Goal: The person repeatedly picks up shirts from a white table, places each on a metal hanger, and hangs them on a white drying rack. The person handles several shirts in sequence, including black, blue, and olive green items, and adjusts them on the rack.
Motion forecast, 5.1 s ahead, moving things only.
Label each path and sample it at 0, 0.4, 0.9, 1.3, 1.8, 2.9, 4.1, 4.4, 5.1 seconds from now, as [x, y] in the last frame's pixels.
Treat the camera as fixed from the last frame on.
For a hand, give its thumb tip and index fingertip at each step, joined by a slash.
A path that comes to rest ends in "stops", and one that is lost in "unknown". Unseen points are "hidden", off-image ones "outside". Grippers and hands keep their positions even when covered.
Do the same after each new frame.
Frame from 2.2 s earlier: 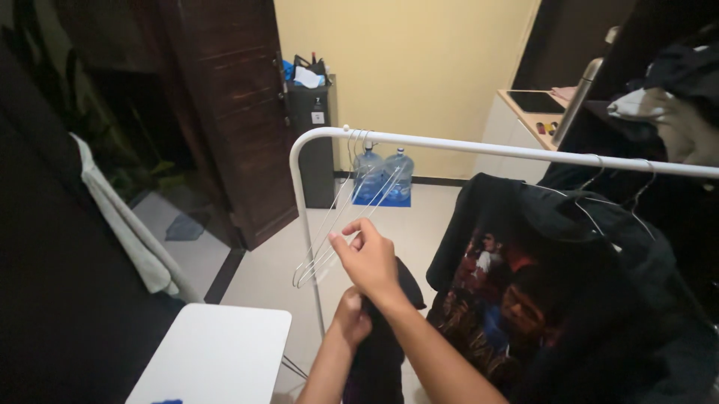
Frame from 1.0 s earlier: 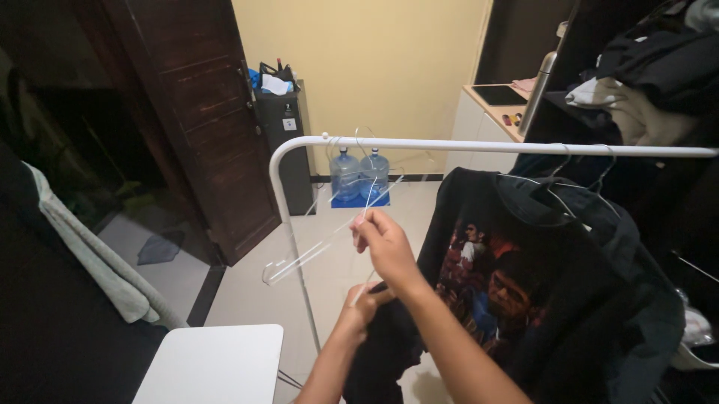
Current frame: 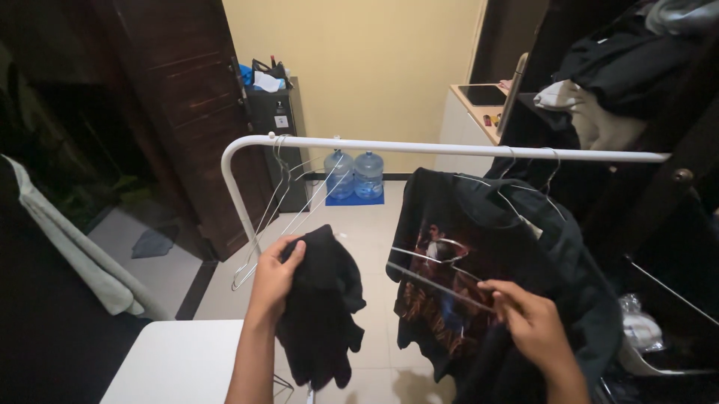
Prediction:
black polo shirt: [320, 309] [314, 339] [326, 340] [336, 342] [348, 335] [396, 319] [396, 322] [415, 324] [435, 285]
metal wire hanger: [444, 275] [431, 288] [413, 287] [390, 294] [363, 260] [358, 268] [388, 267] [414, 263] [459, 214]
left hand: [305, 243]/[309, 242] [322, 275]/[320, 270] [326, 283]/[323, 285] [348, 289]/[347, 276] [364, 247]/[362, 248] [343, 256]/[342, 233] [390, 248]/[391, 242] [379, 257]/[377, 250] [365, 234]/[342, 208]
right hand: [496, 297]/[480, 287] [492, 301]/[477, 301] [457, 288]/[449, 295] [438, 298]/[425, 296] [422, 308]/[421, 302] [456, 255]/[465, 275] [440, 289]/[446, 287] [476, 282]/[477, 276] [532, 245]/[538, 248]

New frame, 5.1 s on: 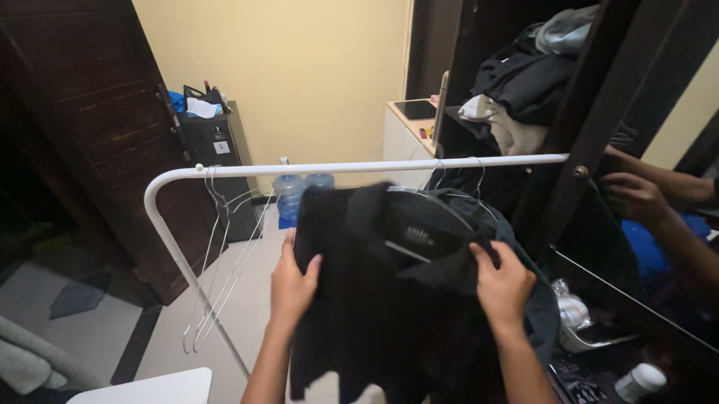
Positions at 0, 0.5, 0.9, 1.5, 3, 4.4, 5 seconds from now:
black polo shirt: [393, 297] [396, 294] [411, 293] [442, 278] stops
blue polo shirt: hidden hidden hidden outside outside outside [323, 391]
metal wire hanger: [407, 224] [393, 226] [437, 219] stops
left hand: [317, 257]/[290, 233] [312, 294]/[306, 270] [323, 302]/[317, 279] [266, 395]/[266, 379] outside outside [259, 341]/[273, 343]
right hand: [475, 246]/[481, 247] [438, 261]/[444, 250] [466, 257]/[470, 252] [323, 344]/[321, 324] outside [207, 401]/[217, 392] [355, 305]/[356, 301]

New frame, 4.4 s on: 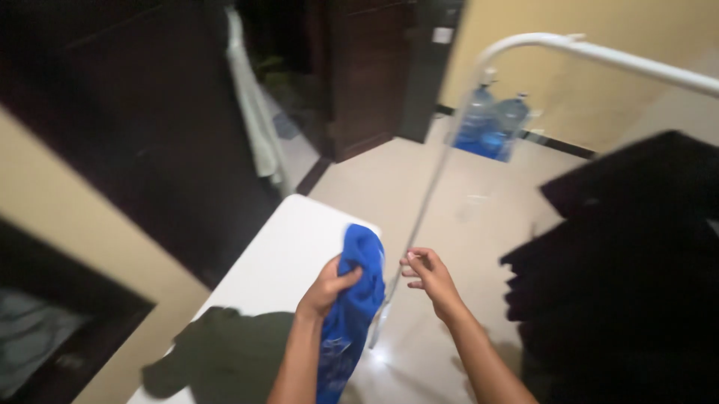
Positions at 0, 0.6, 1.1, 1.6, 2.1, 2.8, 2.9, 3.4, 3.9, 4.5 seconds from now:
blue polo shirt: [354, 303] [588, 321] [717, 329] [604, 294] [499, 278] [534, 286] [562, 285] [621, 295] [699, 302] [659, 306]
metal wire hanger: [553, 156] [553, 156] [553, 156] [553, 156] [537, 152] [641, 175] [678, 173] outside [677, 247] [629, 249]
left hand: [363, 272]/[366, 253] [480, 237]/[485, 245] [545, 264]/[542, 243] [510, 234]/[510, 232] [489, 246]/[499, 227] [498, 262]/[525, 237] [518, 248]/[532, 226] [532, 204]/[536, 203] [562, 187]/[565, 196] [544, 205]/[547, 204]
right hand: [408, 255]/[410, 252] [583, 260]/[584, 256] [630, 259]/[629, 258] [610, 233]/[608, 236] [502, 178]/[491, 183] [580, 209]/[564, 207] [618, 221]/[602, 217] outside/[713, 273] outside/[705, 294] [660, 279]/[639, 277]

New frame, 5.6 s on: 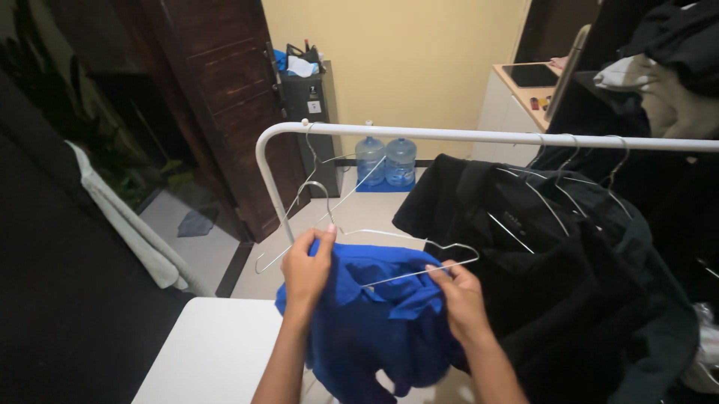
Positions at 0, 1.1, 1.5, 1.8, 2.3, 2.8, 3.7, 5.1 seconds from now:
blue polo shirt: [376, 320] [425, 326] [400, 334] [391, 339] [375, 334] [377, 341] [420, 303] [426, 277]
metal wire hanger: [359, 256] [373, 271] [388, 275] [393, 290] [387, 292] [382, 295] [430, 249] [443, 204]
left hand: [331, 228]/[329, 250] [340, 230]/[353, 235] [371, 232]/[364, 259] [385, 230]/[397, 264] [377, 219]/[377, 261] [383, 226]/[394, 252] [398, 239]/[399, 232] [373, 257]/[363, 258]
right hand: [429, 268]/[434, 275] [469, 293]/[475, 306] [444, 289]/[448, 288] [425, 306]/[429, 298] [437, 300]/[434, 295] [415, 303]/[413, 302] [480, 268]/[476, 257] [494, 235]/[498, 228]

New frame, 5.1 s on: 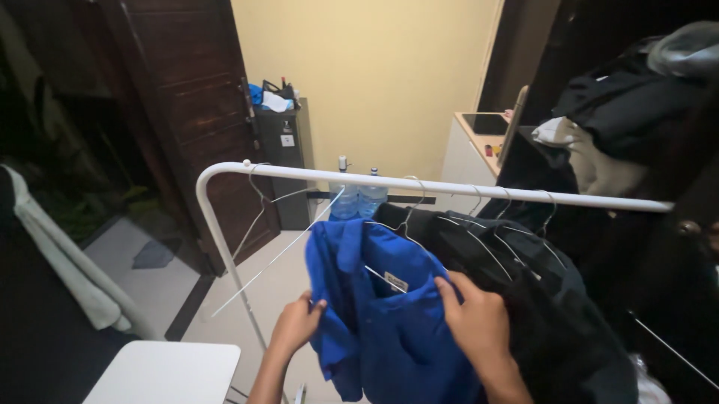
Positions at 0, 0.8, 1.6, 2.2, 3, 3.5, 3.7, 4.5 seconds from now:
blue polo shirt: [388, 320] [421, 314] stops
olive green shirt: hidden outside outside outside outside [284, 366] [303, 362] [288, 364]
metal wire hanger: [399, 247] hidden hidden hidden [428, 245] stops
metal wire hanger: [270, 230] [270, 230] [270, 230] [270, 230] [270, 230] [270, 230] [270, 230] [286, 236]
left hand: [323, 303]/[314, 302] outside outside outside outside/[157, 403] outside/[287, 381] [254, 355]/[267, 346] [285, 290]/[298, 294]
right hand: [439, 285]/[444, 277] outside/[194, 399] outside outside [207, 400]/[218, 369] [331, 348]/[332, 322] [363, 328]/[370, 306] [290, 296]/[311, 256]

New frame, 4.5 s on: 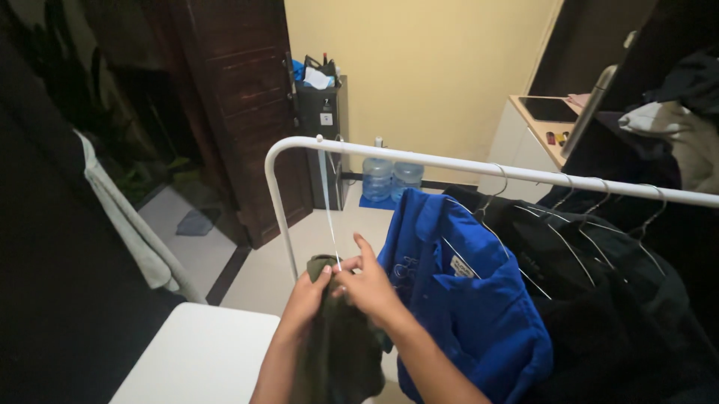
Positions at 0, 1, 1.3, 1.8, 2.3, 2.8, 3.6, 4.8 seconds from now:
olive green shirt: [337, 337] [321, 294] [335, 319] [333, 346] [332, 352] [346, 339] [362, 340] [403, 314]
metal wire hanger: [330, 213] [443, 292] [440, 296] [414, 304] [392, 301] [345, 272] [375, 264] [423, 247]
left hand: [330, 266]/[341, 271] [292, 205]/[304, 208] [335, 245]/[333, 235] [334, 277]/[332, 267] [393, 274]/[381, 250] [341, 239]/[344, 227] [376, 242]/[374, 241] [353, 227]/[350, 219]
right hand: [336, 272]/[356, 235] [484, 355]/[462, 355] [489, 360]/[459, 369] [475, 348]/[447, 365] [468, 312]/[438, 295] [445, 316]/[445, 312] [437, 307]/[449, 277] [510, 274]/[507, 275]

